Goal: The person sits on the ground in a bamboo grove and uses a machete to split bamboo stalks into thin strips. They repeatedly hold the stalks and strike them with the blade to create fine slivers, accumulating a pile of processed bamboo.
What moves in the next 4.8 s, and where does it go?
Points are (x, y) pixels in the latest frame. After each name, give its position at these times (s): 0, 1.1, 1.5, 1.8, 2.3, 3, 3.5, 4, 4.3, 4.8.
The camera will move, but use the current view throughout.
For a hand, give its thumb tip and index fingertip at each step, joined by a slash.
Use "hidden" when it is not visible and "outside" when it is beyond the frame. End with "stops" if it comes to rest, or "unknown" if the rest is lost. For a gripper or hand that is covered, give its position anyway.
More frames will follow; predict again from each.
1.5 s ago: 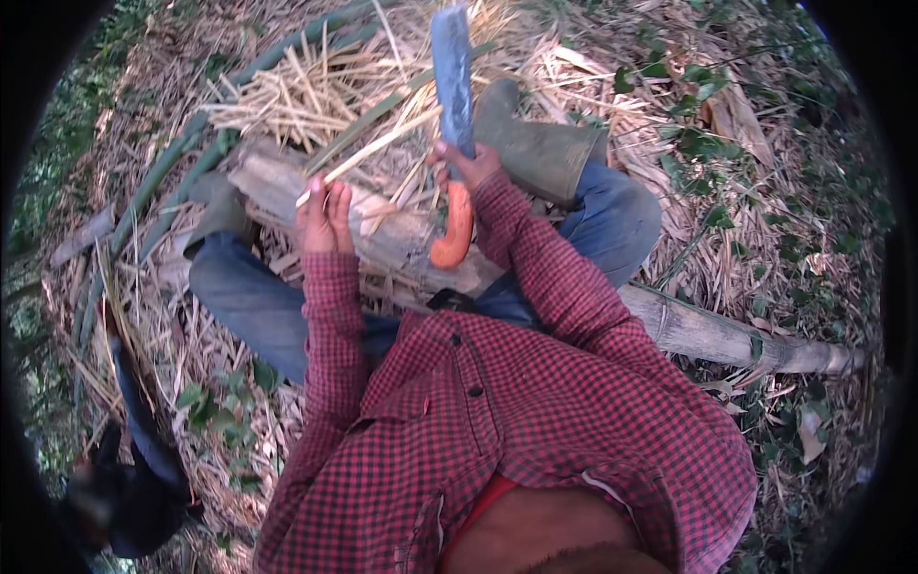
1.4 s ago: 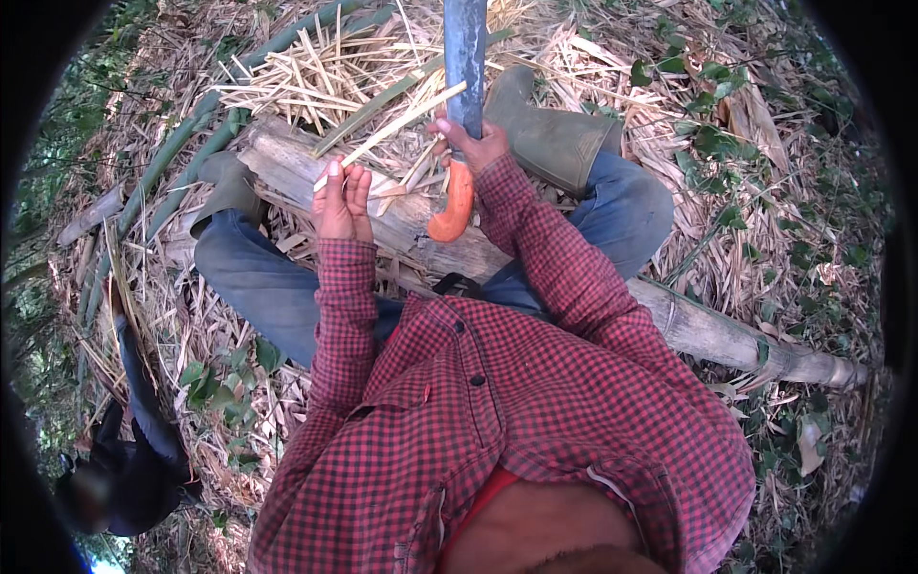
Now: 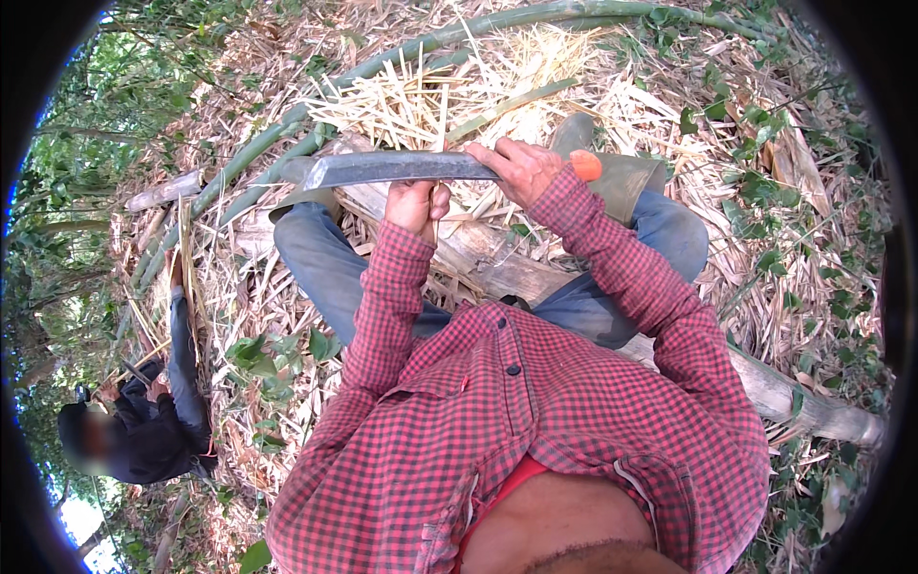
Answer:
machete with orange handle: (448, 165) (450, 102) (440, 81) (421, 120) (452, 59) (463, 63) (469, 79) (486, 71) (456, 75) (443, 102)
thin pale bamboo strip: (440, 151) (408, 150) (395, 149) (397, 145) (399, 145) (417, 153) (388, 95) (421, 92) (422, 119) (406, 138)
left hand: (435, 165)/(443, 150) (401, 160)/(411, 136) (390, 143)/(408, 130) (393, 135)/(408, 135) (392, 144)/(404, 121) (407, 151)/(427, 128) (363, 92)/(371, 84) (363, 94)/(368, 85) (390, 125)/(392, 144) (399, 153)/(406, 161)
right hand: (502, 172)/(477, 145) (487, 94)/(461, 76) (482, 91)/(460, 66) (470, 116)/(433, 95) (495, 76)/(475, 56) (499, 79)/(479, 56) (453, 100)/(457, 103) (476, 97)/(473, 92) (469, 106)/(461, 99) (479, 109)/(470, 100)

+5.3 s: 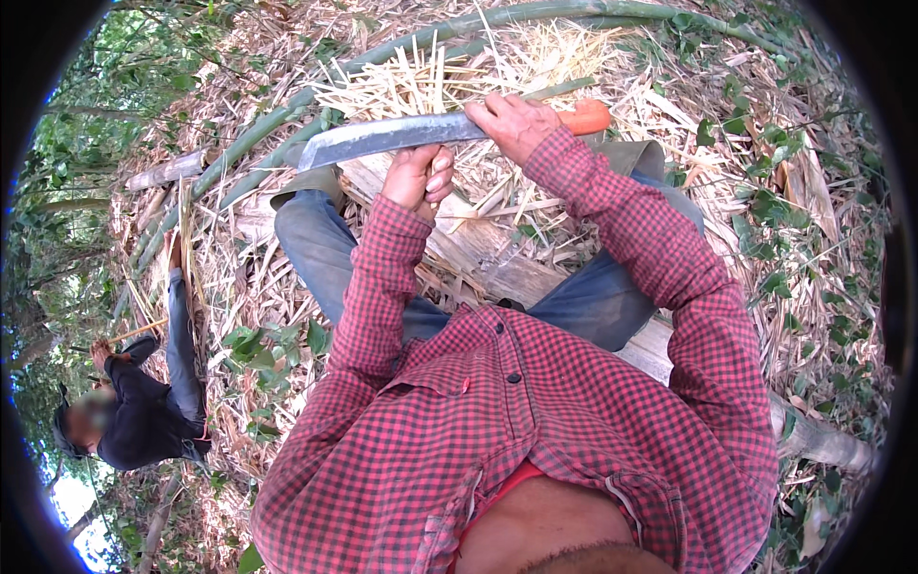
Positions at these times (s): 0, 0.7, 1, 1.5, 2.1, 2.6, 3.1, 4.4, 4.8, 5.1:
machete with orange handle: (452, 128) (484, 103) (604, 57) hidden hidden (496, 73) (480, 97) (527, 98) (645, 128) (814, 71)
thin pale bamboo strip: (438, 112) (435, 139) (403, 170) hidden hidden hidden hidden hidden hidden hidden
flat pale bamboo strip: hidden hidden hidden hidden hidden (410, 117) (442, 82) (459, 108) (316, 125) (391, 101)
left hand: (438, 140)/(445, 139) (429, 168)/(438, 166) (402, 178)/(412, 170) (475, 188)/(474, 185) (442, 181)/(434, 172) (412, 127)/(421, 120) (447, 113)/(464, 116) (411, 132)/(424, 129) (335, 148)/(347, 138) (399, 127)/(422, 116)
right hand: (497, 122)/(477, 106) (524, 106)/(506, 91) (606, 55)/(606, 52) (605, 44)/(608, 41) (600, 69)/(603, 61) (525, 96)/(523, 83) (520, 114)/(512, 95) (503, 114)/(503, 120) (615, 137)/(610, 135) (808, 99)/(822, 86)

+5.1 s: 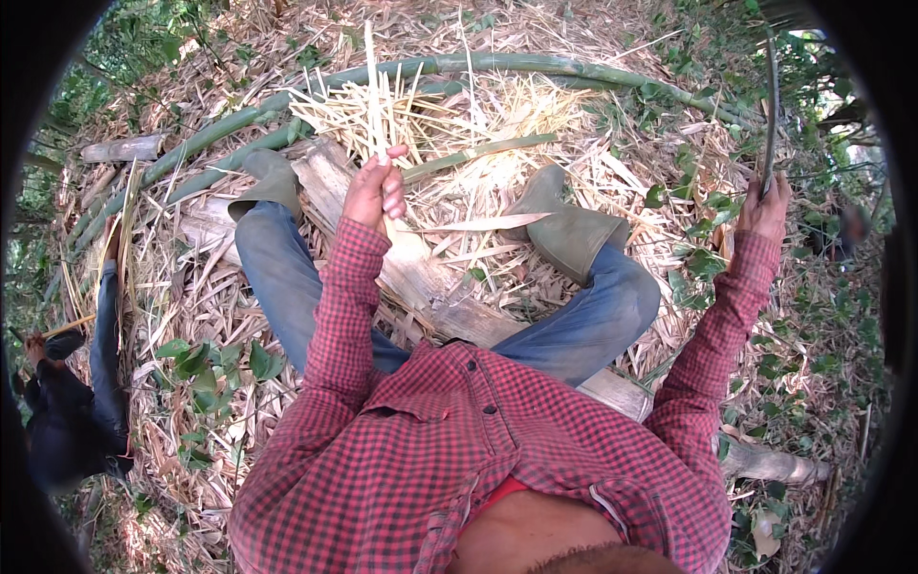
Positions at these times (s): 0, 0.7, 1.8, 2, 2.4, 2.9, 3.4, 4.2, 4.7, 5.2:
machete with orange handle: (769, 151) (504, 118) (475, 166) (487, 135) (580, 84) (448, 203) (494, 156) (457, 198) (481, 197) (511, 175)
flat pale bamboo strip: (379, 129) (476, 136) (466, 130) (455, 132) (479, 163) (436, 160) (417, 175) (417, 186) (370, 169) (428, 170)
left hand: (382, 158)/(405, 151) (451, 215)/(471, 222) (446, 200)/(457, 185) (436, 209)/(448, 191) (433, 265)/(448, 247) (410, 227)/(408, 210) (388, 253)/(394, 240) (393, 257)/(400, 242) (390, 183)/(385, 175) (383, 171)/(386, 139)
right hand: (757, 173)/(773, 162) (540, 136)/(537, 131) (528, 173)/(512, 155) (540, 148)/(528, 132) (579, 99)/(583, 98) (486, 206)/(474, 190) (525, 177)/(520, 169) (491, 194)/(476, 180) (463, 194)/(457, 192) (497, 192)/(494, 188)

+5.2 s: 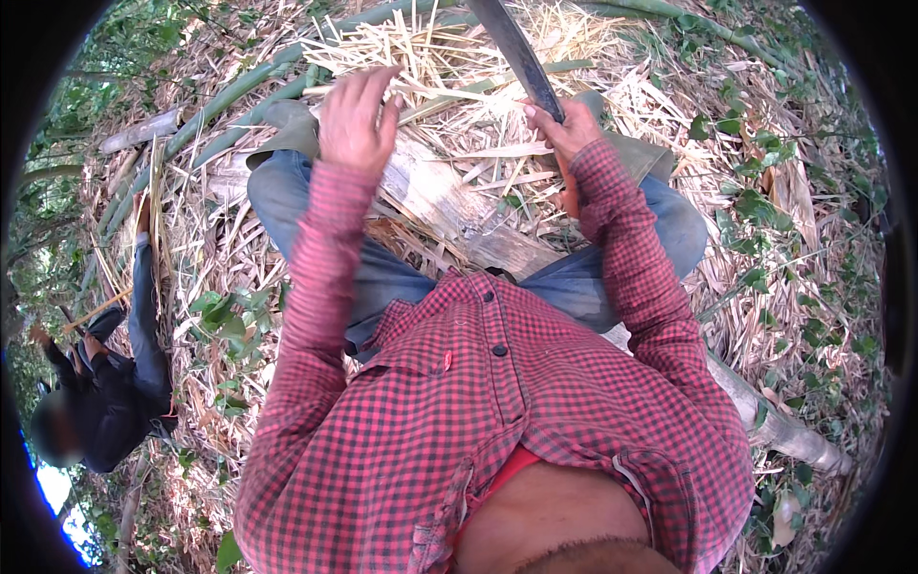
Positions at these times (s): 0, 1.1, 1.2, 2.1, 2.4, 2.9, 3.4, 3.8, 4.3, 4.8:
machete with orange handle: (542, 95) (534, 45) (508, 76) (496, 111) (514, 82) (515, 78) (497, 91) (468, 115) (522, 77) (444, 164)
flat pale bamboo strip: (452, 93) (475, 75) (473, 78) (465, 123) (464, 118) (458, 108) (419, 93) (431, 91) (401, 154) (388, 171)
left hand: (396, 93)/(395, 61) (455, 151)/(462, 163) (455, 148)/(462, 160) (446, 155)/(466, 169) (441, 170)/(461, 184) (428, 168)/(444, 187) (399, 159)/(417, 154) (409, 160)/(423, 155) (368, 203)/(371, 205) (380, 187)/(381, 201)
right hand: (528, 112)/(526, 109) (562, 66)/(562, 62) (543, 88)/(540, 79) (538, 111)/(524, 97) (558, 77)/(552, 68) (541, 77)/(532, 67) (536, 104)/(527, 94) (510, 118)/(494, 100) (524, 92)/(526, 80) (460, 178)/(466, 168)

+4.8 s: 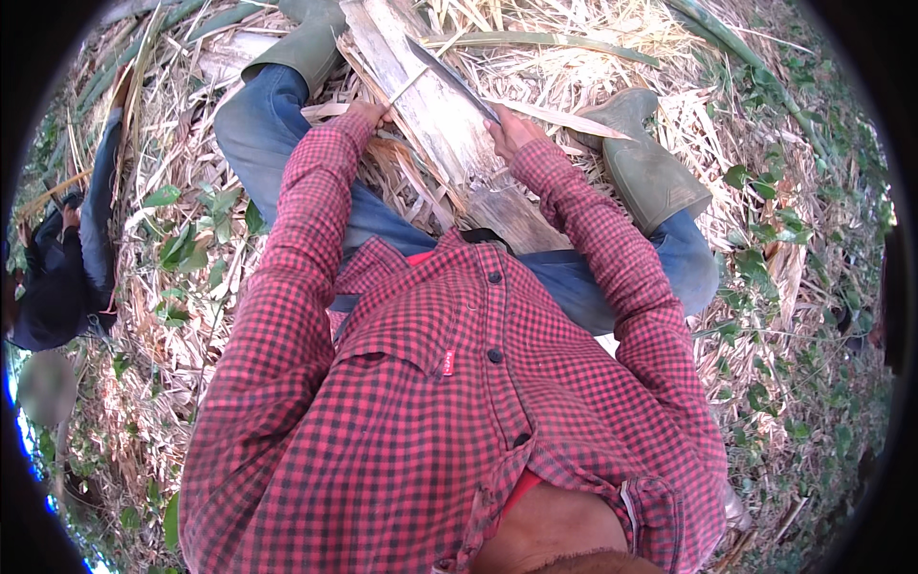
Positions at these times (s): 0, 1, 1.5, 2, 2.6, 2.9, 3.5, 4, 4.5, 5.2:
machete with orange handle: (478, 103) (506, 138) (535, 154) (535, 154) (535, 154) (535, 154) (535, 154) (535, 154) (535, 154) (525, 150)
flat pale bamboo strip: (406, 88) (396, 33) (479, 25) (529, 106) (540, 89) (541, 72) (538, 139) (496, 86) (496, 107) (403, 67)
left hand: (390, 102)/(387, 118) (401, 38)/(393, 39) (476, 29)/(459, 16) (483, 86)/(480, 99) (492, 80)/(494, 80) (504, 83)/(506, 78) (506, 147)/(496, 136) (469, 98)/(472, 94) (471, 118)/(467, 142) (394, 75)/(387, 82)
right hand: (491, 124)/(498, 115) (522, 144)/(530, 129) (575, 43)/(569, 27) (586, 131)/(567, 143) (595, 110)/(585, 104) (594, 81)/(581, 89) (568, 181)/(571, 174) (548, 101)/(536, 105) (544, 104)/(519, 99) (538, 176)/(547, 150)

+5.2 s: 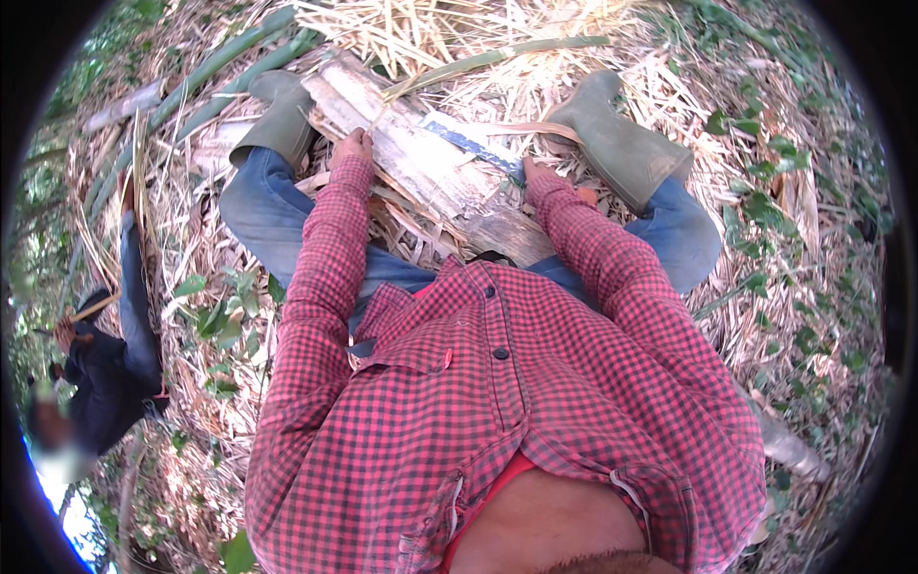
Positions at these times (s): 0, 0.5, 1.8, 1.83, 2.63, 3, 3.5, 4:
machete with orange handle: (506, 166) (463, 147) (570, 150) (581, 150) (618, 160) (609, 160) (605, 159) (645, 157)
green bamboo slat: (492, 57) (492, 57) (492, 57) (492, 57) (492, 57) (499, 55) (496, 55) outside
left hand: (367, 133)/(364, 140) (368, 145)/(365, 149) (424, 113)/(431, 102) (423, 114)/(430, 104) (379, 10)/(357, 3) (393, 105)/(388, 91) (397, 93)/(394, 86) unknown
right hand: (529, 187)/(530, 159) (483, 163)/(493, 156) (566, 167)/(548, 171) (574, 168)/(555, 172) (594, 163)/(577, 162) (583, 169)/(569, 170) (573, 166)/(564, 168) (602, 157)/(585, 153)

